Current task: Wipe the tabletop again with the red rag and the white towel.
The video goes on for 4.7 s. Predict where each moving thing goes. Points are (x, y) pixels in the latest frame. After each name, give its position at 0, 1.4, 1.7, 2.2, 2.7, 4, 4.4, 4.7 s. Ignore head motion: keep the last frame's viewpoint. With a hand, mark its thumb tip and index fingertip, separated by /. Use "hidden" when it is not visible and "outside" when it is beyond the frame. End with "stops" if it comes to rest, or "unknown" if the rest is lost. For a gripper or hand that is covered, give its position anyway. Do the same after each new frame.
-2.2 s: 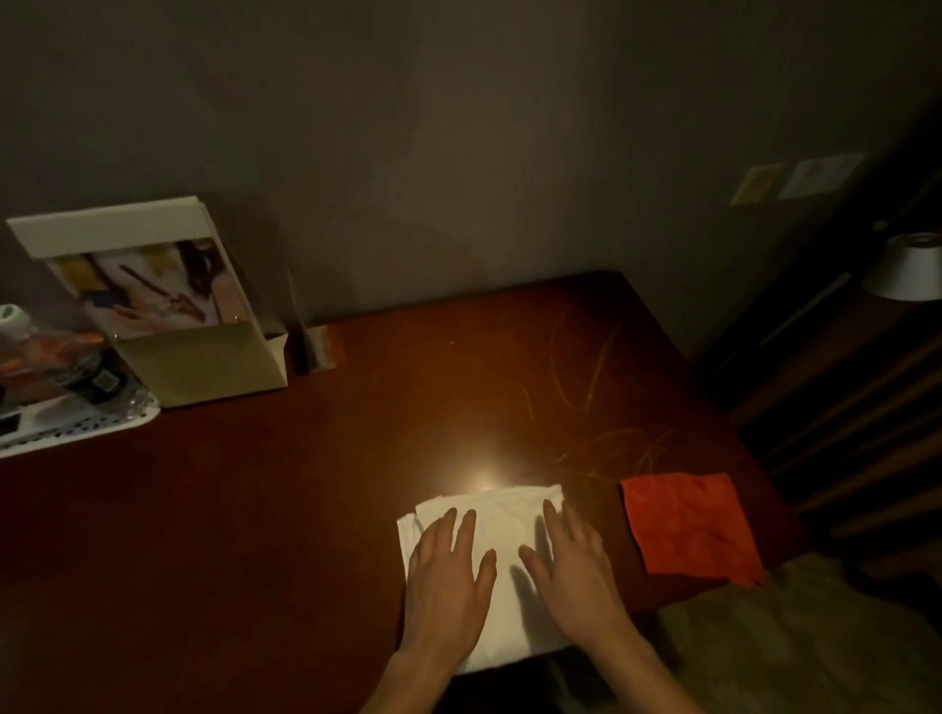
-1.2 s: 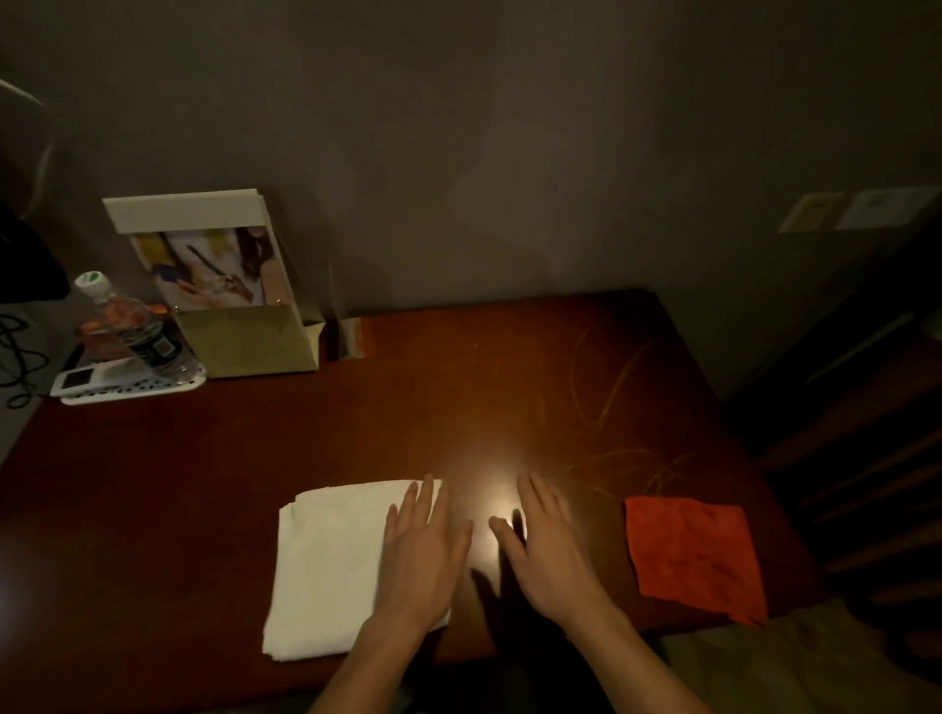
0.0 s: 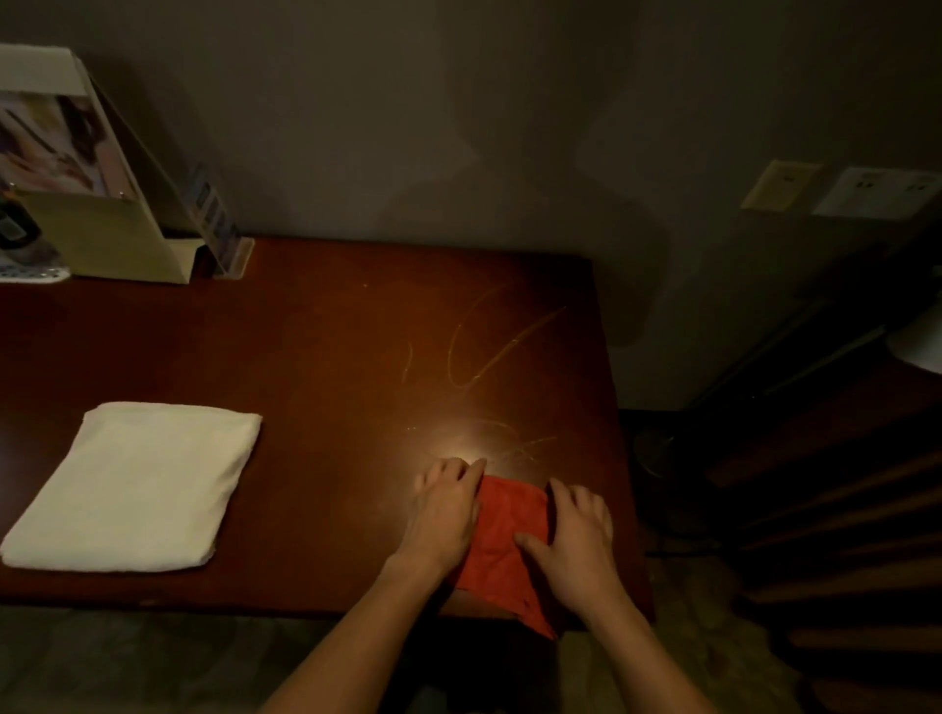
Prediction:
red rag: (509, 548) (440, 482) (442, 459) (444, 495) (446, 490) (410, 429) (412, 424) (410, 374)
left hand: (483, 482)/(486, 451) (379, 442)/(388, 449) (378, 453)/(386, 454) (392, 471)/(394, 468) (435, 497)/(434, 468) (401, 429)/(401, 400) (406, 432)/(404, 403) (403, 379)/(402, 351)
right hand: (520, 524)/(549, 480) (488, 438)/(491, 438) (492, 448)/(498, 448) (482, 473)/(489, 472) (453, 498)/(459, 465) (415, 420)/(424, 395) (413, 416)/(423, 387) (412, 371)/(421, 346)

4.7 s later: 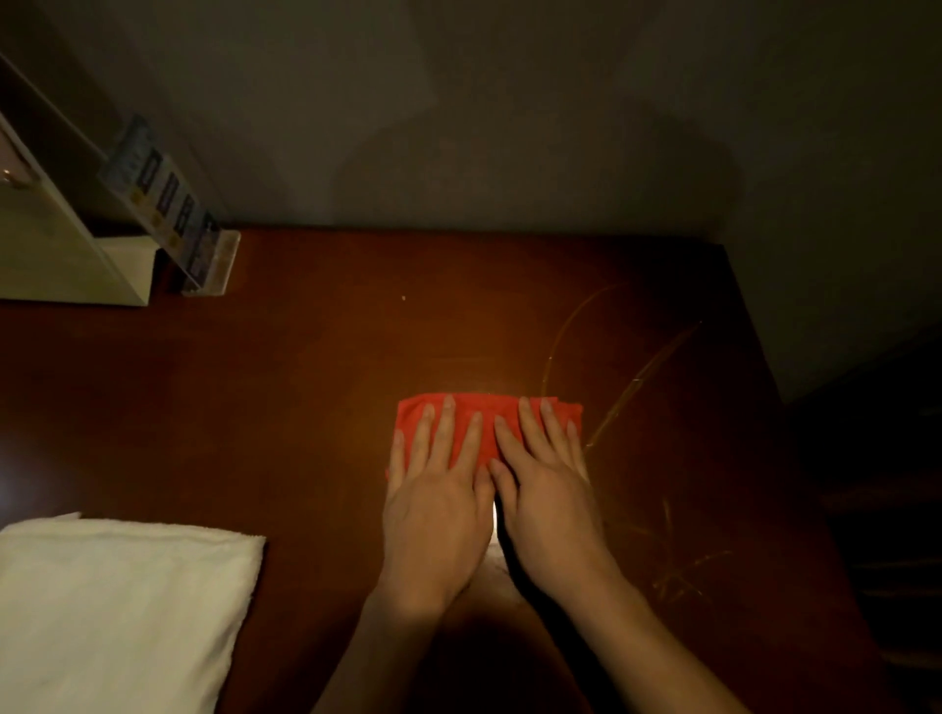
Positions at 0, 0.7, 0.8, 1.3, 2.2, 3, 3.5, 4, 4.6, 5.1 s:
red rag: (489, 446) (479, 463) (477, 437) (463, 380) (474, 358) (483, 257) (499, 263) (525, 298) (563, 277) (586, 287)
left hand: (482, 461)/(473, 409) (472, 484)/(466, 439) (470, 462)/(464, 416) (457, 390)/(448, 349) (465, 380)/(455, 339) (479, 269)/(470, 245) (496, 271)/(488, 248) (516, 309)/(510, 288) (556, 288)/(546, 265) (590, 290)/(576, 273)
right hand: (501, 455)/(503, 401) (487, 459)/(485, 434) (486, 438)/(485, 411) (472, 373)/(476, 335) (479, 349)/(484, 351) (489, 248)/(497, 228) (508, 256)/(514, 234) (540, 304)/(541, 288) (575, 274)/(575, 268) (608, 284)/(601, 277)

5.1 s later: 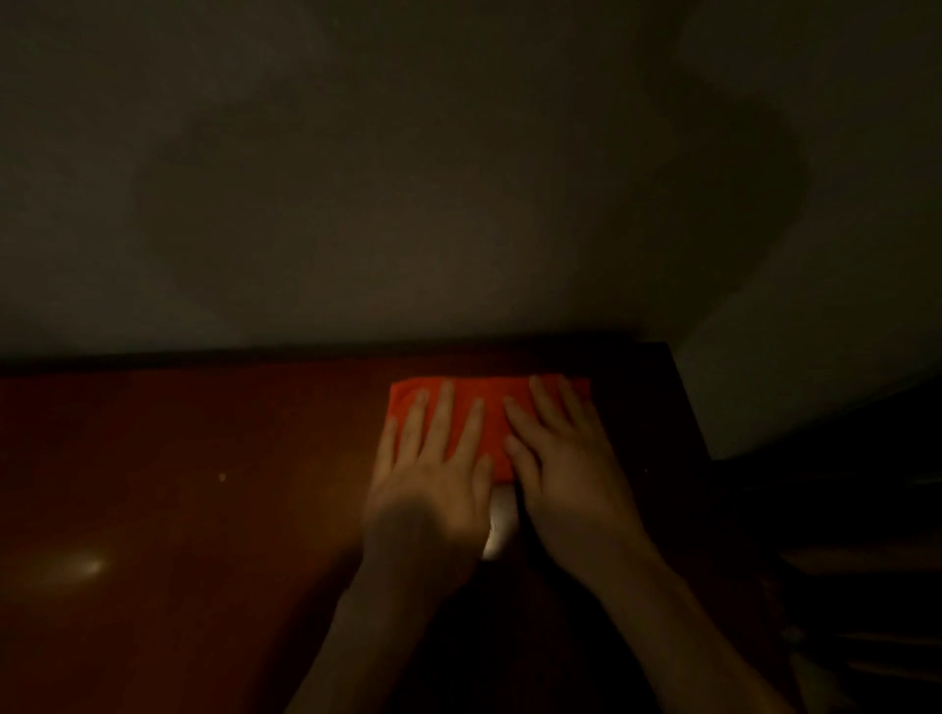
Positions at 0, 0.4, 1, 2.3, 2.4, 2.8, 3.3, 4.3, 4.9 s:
red rag: (490, 428) (526, 488) (577, 476) (577, 462) (573, 462) (540, 565) (504, 698) outside outside
left hand: (490, 449)/(478, 401) (520, 537)/(507, 484) (583, 509)/(556, 457) (573, 491)/(544, 434) (565, 497)/(536, 438) (527, 591)/(497, 511) outside/(465, 657) outside outside
right hand: (516, 430)/(514, 401) (555, 497)/(545, 455) (608, 477)/(590, 438) (614, 481)/(596, 445) (605, 494)/(590, 455) (567, 574)/(549, 525) outside/(521, 651) outside outside

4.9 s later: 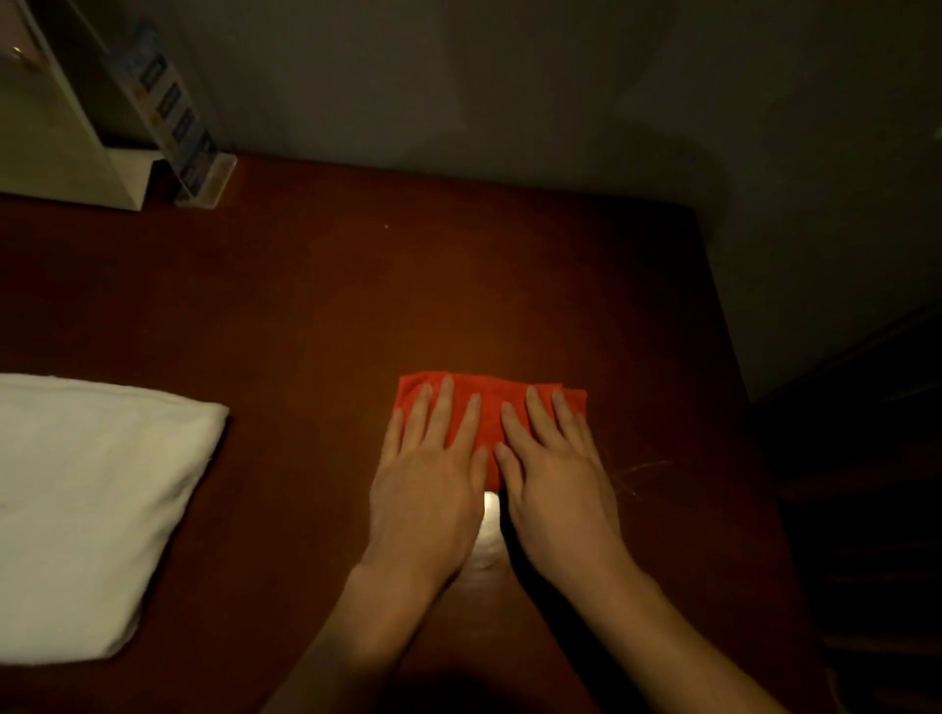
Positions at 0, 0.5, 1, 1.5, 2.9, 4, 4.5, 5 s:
red rag: (492, 433) (468, 443) (477, 486) (550, 466) (679, 438) (651, 262) (646, 248) (683, 376)
left hand: (478, 446)/(467, 397) (457, 472)/(445, 415) (465, 508)/(447, 447) (546, 481)/(525, 426) (677, 462)/(652, 416) (665, 254)/(642, 227) (655, 248)/(639, 220) (695, 384)/(664, 335)
right hand: (504, 440)/(510, 398) (485, 456)/(487, 414) (494, 493)/(496, 449) (577, 468)/(568, 420) (707, 436)/(689, 414) (668, 255)/(658, 241) (666, 245)/(661, 230) (715, 382)/(695, 340)

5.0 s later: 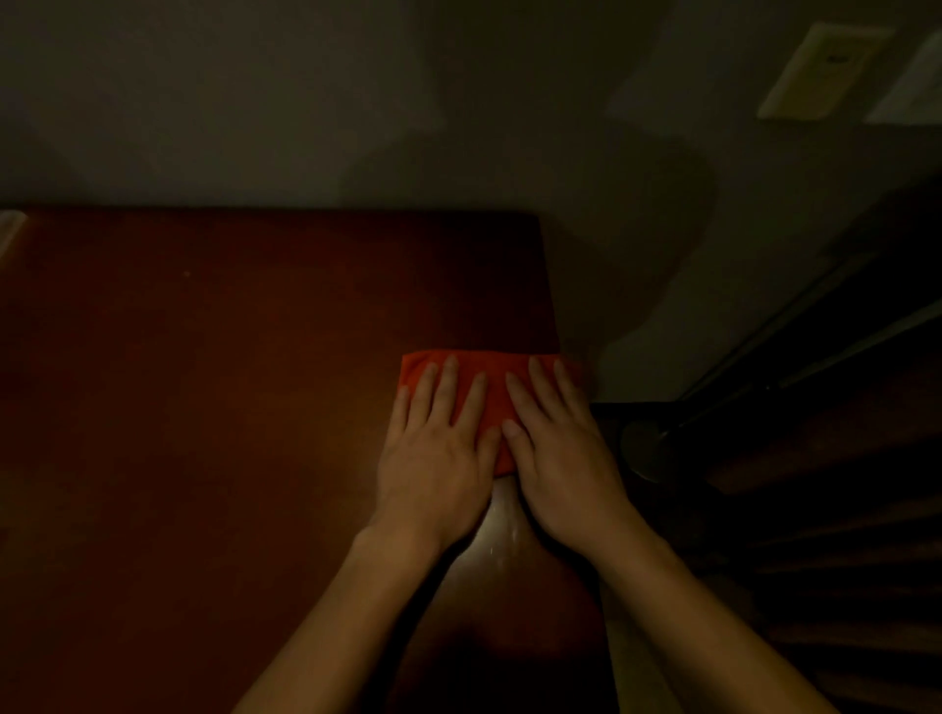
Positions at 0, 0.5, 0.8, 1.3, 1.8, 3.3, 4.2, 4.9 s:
red rag: (492, 412) outside (506, 691) outside outside outside outside outside
left hand: (493, 424)/(476, 366) outside/(477, 658) outside/(477, 603) outside outside outside/(79, 681) outside/(125, 699) outside
right hand: (513, 420)/(515, 367) outside/(533, 654) outside/(529, 597) outside outside outside/(103, 678) outside/(168, 693) outside

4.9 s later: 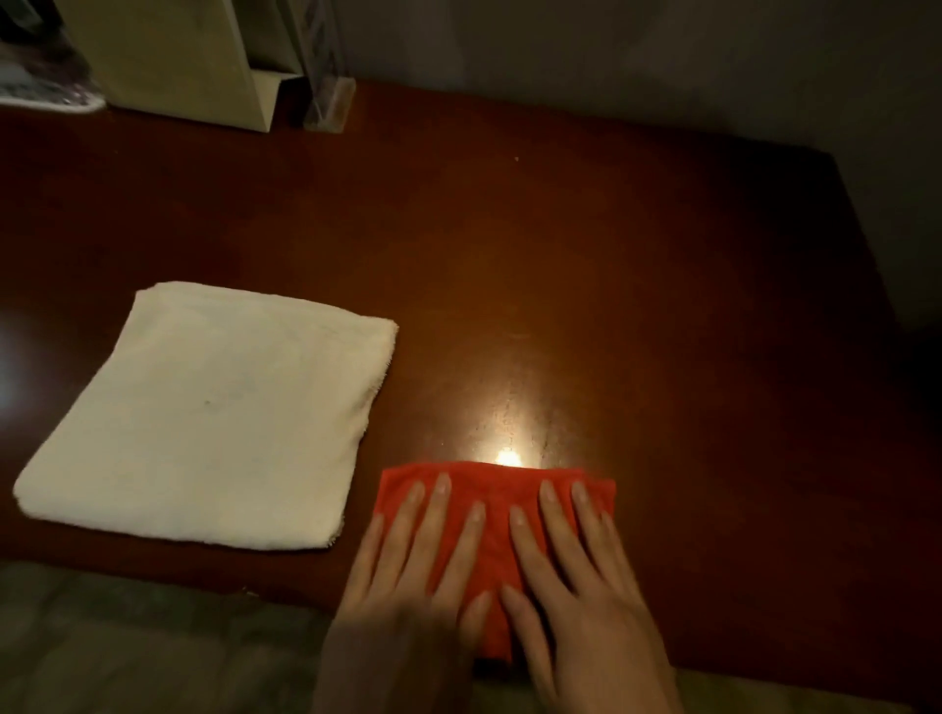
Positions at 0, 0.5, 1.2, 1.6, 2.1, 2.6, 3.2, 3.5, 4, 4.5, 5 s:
red rag: (496, 555) (498, 468) (515, 262) (534, 156) (545, 124) (575, 289) (580, 544) (594, 610) (320, 682) outside outside
left hand: (483, 567)/(473, 494) (492, 475)/(476, 426) (516, 247)/(505, 203) (527, 159)/(520, 120) (538, 129)/(530, 98) (566, 314)/(554, 272) (576, 567)/(554, 503) (580, 601)/(586, 552) (282, 647)/(314, 592) outside outside/(19, 303)
right hand: (507, 558)/(511, 495) (509, 471)/(518, 413) (526, 258)/(537, 222) (541, 155)/(550, 127) (553, 129)/(557, 109) (587, 305)/(587, 272) (602, 549)/(595, 511) (601, 621)/(586, 588) (326, 651)/(323, 614) outside (8, 371)/(149, 310)

